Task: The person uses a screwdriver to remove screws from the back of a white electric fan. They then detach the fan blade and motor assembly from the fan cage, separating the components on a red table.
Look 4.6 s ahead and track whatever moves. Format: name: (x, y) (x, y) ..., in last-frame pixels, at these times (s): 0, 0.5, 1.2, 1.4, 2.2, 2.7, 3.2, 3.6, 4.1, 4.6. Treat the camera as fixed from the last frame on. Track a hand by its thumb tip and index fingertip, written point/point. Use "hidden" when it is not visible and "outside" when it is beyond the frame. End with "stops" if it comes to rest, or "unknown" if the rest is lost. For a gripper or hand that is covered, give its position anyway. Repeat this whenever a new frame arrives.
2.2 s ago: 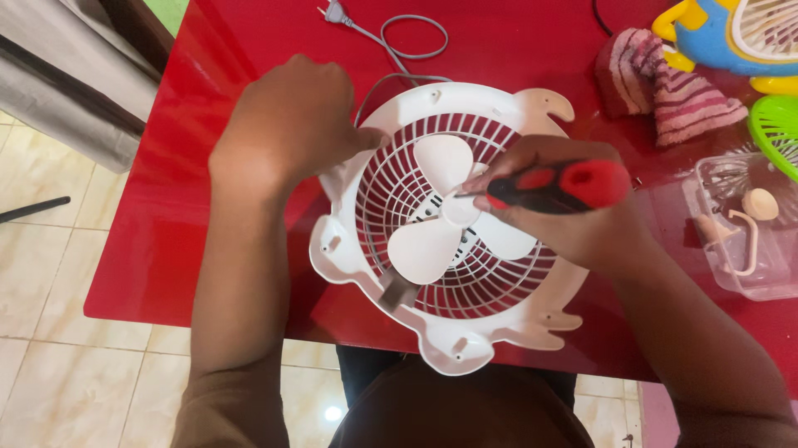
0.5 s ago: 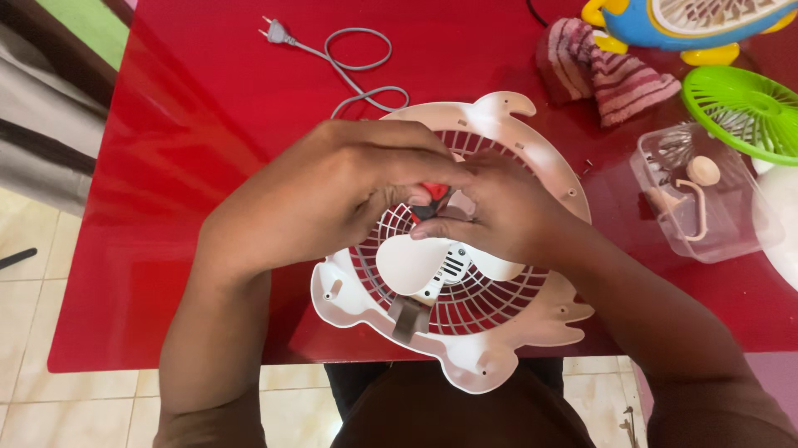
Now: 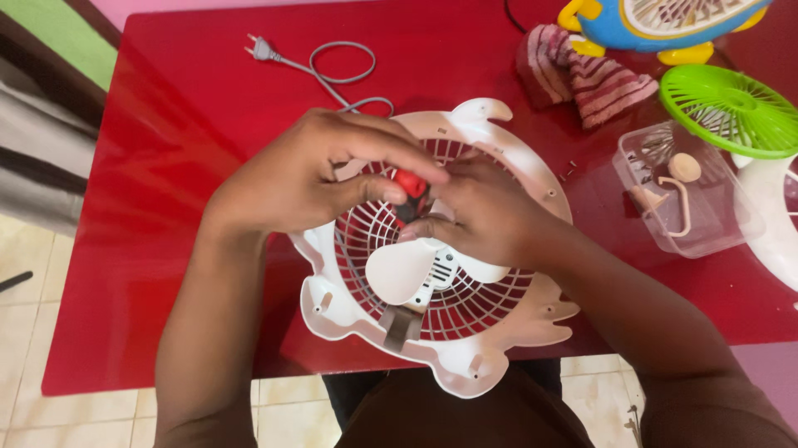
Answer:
red and black screwdriver: (408, 203) (409, 213) (416, 214) (423, 199) (408, 201) (412, 199) (413, 201) (409, 203) (414, 201) (420, 214)
left hand: (405, 208)/(441, 181) (393, 217)/(416, 200) (421, 213)/(379, 184) (434, 228)/(381, 189) (442, 216)/(416, 156) (449, 217)/(394, 174) (441, 225)/(411, 173) (444, 227)/(397, 177) (447, 233)/(420, 171) (437, 240)/(420, 181)
right hand: (407, 240)/(406, 223) (404, 248)/(404, 218) (415, 244)/(405, 227) (420, 234)/(407, 213) (424, 245)/(413, 233) (415, 248)/(402, 233) (418, 249)/(403, 233) (422, 254)/(414, 222) (426, 263)/(403, 222) (431, 247)/(430, 225)

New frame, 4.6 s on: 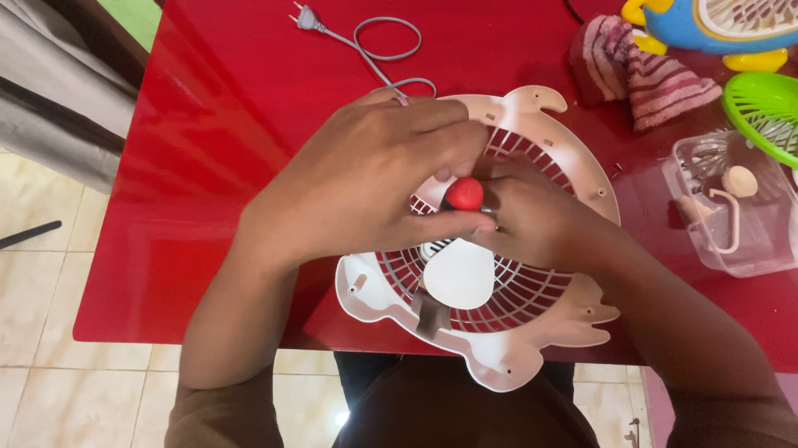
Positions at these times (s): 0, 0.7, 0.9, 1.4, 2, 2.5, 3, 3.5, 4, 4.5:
red and black screwdriver: (460, 203) (455, 201) (457, 189) (455, 188) (459, 192) (458, 191) (455, 187) stops
left hand: (481, 232)/(470, 167) (466, 228)/(478, 190) (487, 221)/(456, 166) (491, 222)/(467, 156) (475, 211)/(478, 170) (489, 232)/(472, 174) (489, 219)/(475, 157) (487, 210)/(486, 147) (478, 205)/(492, 164) (489, 216)/(459, 149)
right hand: (464, 237)/(466, 214) (456, 238)/(456, 207) (446, 241)/(435, 220) (446, 231)/(443, 206) (459, 233)/(461, 211) (454, 232)/(456, 213) (441, 241)/(447, 213) (443, 233)/(446, 201) (449, 225)/(455, 192) (442, 234)/(439, 214)

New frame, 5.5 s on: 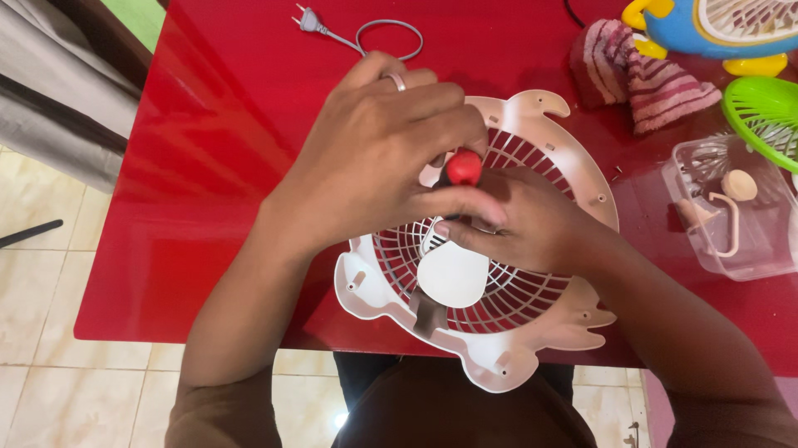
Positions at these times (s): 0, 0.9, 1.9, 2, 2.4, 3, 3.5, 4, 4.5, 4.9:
left hand: (492, 224)/(473, 150) (469, 221)/(487, 171) (482, 217)/(484, 148) (478, 224)/(475, 146) (486, 214)/(467, 140) (475, 214)/(475, 165) (481, 220)/(471, 156) (475, 207)/(471, 158) (482, 212)/(464, 156) (486, 224)/(461, 149)
right hand: (440, 237)/(437, 211) (460, 231)/(461, 208) (459, 226)/(464, 211) (457, 229)/(463, 213) (455, 228)/(459, 209) (457, 230)/(460, 216) (454, 230)/(459, 212) (457, 230)/(462, 212) (459, 232)/(462, 217) (458, 234)/(459, 218)

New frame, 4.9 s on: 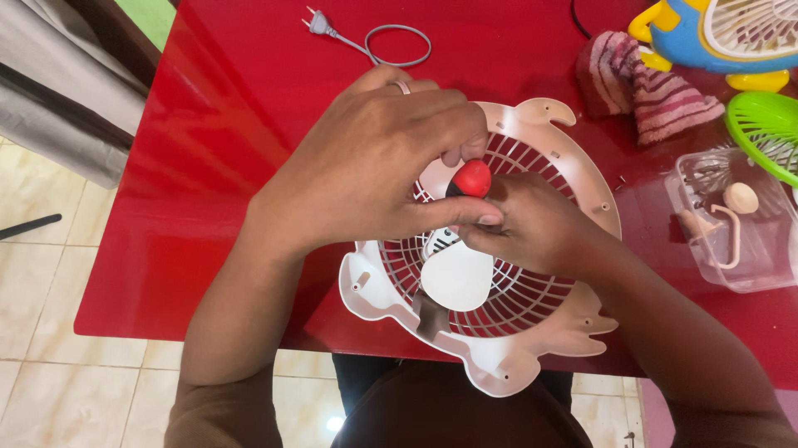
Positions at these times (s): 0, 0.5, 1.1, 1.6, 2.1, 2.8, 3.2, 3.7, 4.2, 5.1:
left hand: (494, 227)/(471, 151) (493, 223)/(476, 153) (493, 220)/(473, 152) (474, 202)/(481, 156) (489, 215)/(475, 155) (478, 208)/(480, 150) (481, 210)/(479, 153) (490, 220)/(472, 154) (490, 223)/(469, 152) (487, 208)/(472, 155)

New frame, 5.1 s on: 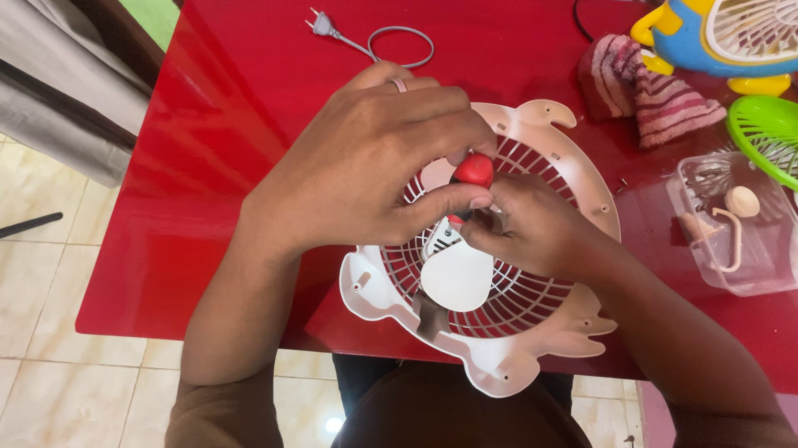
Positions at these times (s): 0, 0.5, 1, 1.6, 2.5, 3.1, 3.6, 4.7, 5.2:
red and black screwdriver: (469, 183) (469, 184) (469, 182) (468, 182) (465, 212) (523, 215) (497, 208) (484, 216) (485, 217)
left hand: (490, 207)/(476, 154) (494, 214)/(472, 156) (491, 213)/(469, 156) (483, 214)/(487, 159) (436, 218)/(482, 182) (393, 163)/(420, 126) (441, 200)/(457, 154) (472, 244)/(496, 197) (459, 243)/(495, 200)
right hand: (455, 232)/(463, 212) (455, 232)/(458, 213) (456, 233)/(459, 213) (455, 226)/(455, 216) (458, 238)/(452, 220) (495, 243)/(484, 223) (481, 252)/(474, 229) (475, 257)/(469, 233) (474, 259)/(472, 235)

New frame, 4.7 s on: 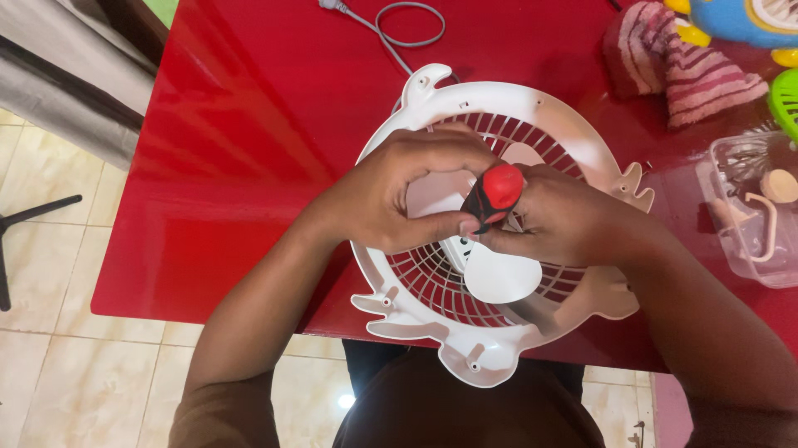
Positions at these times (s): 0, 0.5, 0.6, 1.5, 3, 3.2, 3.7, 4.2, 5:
left hand: (475, 232)/(500, 183) (462, 231)/(499, 185) (461, 230)/(497, 185) (479, 235)/(503, 171) (462, 227)/(497, 162) (462, 227)/(491, 164) (472, 247)/(500, 168) (459, 224)/(489, 164) (471, 245)/(490, 164)
right hand: (480, 246)/(474, 220) (479, 247)/(477, 223) (477, 248)/(478, 226) (476, 245)/(466, 204) (474, 246)/(467, 219) stops

